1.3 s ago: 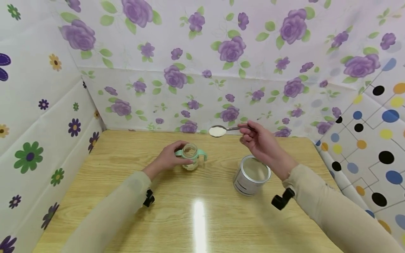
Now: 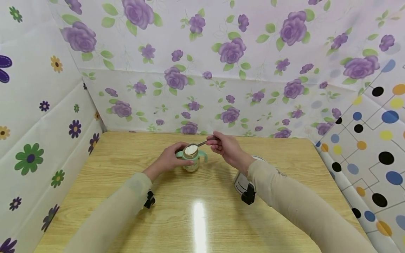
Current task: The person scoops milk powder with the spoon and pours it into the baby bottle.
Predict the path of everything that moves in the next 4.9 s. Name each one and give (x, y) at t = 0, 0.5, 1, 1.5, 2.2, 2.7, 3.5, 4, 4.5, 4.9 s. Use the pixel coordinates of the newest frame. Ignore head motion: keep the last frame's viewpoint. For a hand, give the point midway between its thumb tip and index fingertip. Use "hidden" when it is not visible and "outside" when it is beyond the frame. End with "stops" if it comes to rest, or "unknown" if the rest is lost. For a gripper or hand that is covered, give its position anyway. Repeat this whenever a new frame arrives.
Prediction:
dark long-handled spoon: (201, 144) (200, 144) (199, 145) (200, 148) (201, 148) (201, 141) (266, 139) (274, 159) (270, 165) (270, 166)
left hand: (191, 154) (191, 154) (191, 154) (191, 154) (191, 154) (191, 154) (191, 154) (191, 154) (193, 146) (214, 140)
right hand: (208, 135) (204, 133) (202, 134) (201, 142) (201, 142) (204, 131) (275, 132) (282, 151) (274, 159) (273, 160)

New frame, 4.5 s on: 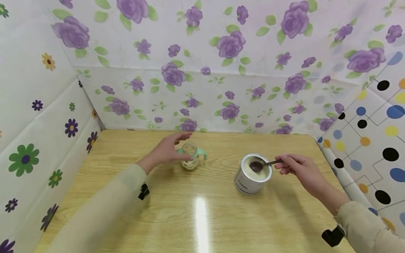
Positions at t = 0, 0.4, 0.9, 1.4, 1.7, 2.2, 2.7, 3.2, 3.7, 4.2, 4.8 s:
dark long-handled spoon: (270, 163) (270, 164) (271, 165) (273, 165) (269, 163) (261, 167) (264, 173) (269, 167) stops
left hand: (192, 144) (213, 138) (239, 160) (246, 168) stops
right hand: (274, 157) (273, 158) (273, 159) (274, 159) (269, 157) (261, 163) (268, 166) (278, 164) stops

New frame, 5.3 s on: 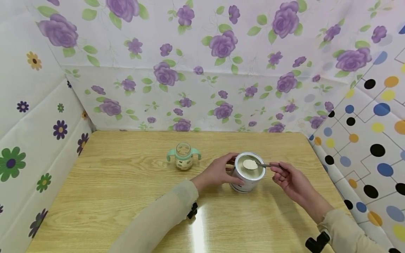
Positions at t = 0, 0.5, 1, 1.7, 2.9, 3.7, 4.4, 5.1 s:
dark long-handled spoon: (264, 165) (263, 165) (262, 165) (262, 166) (215, 122) (197, 138) (190, 143) (192, 146)
right hand: (273, 162) (272, 161) (271, 161) (272, 161) (227, 116) (203, 129) (193, 132) (191, 139)

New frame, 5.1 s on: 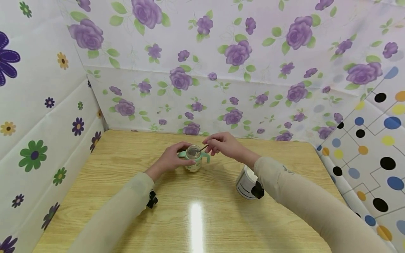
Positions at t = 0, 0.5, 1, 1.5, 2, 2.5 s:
dark long-handled spoon: (203, 148) (204, 147) (204, 147) (211, 138) (260, 139) (272, 167)
right hand: (203, 142) (204, 143) (205, 140) (218, 129) (268, 133) (280, 158)

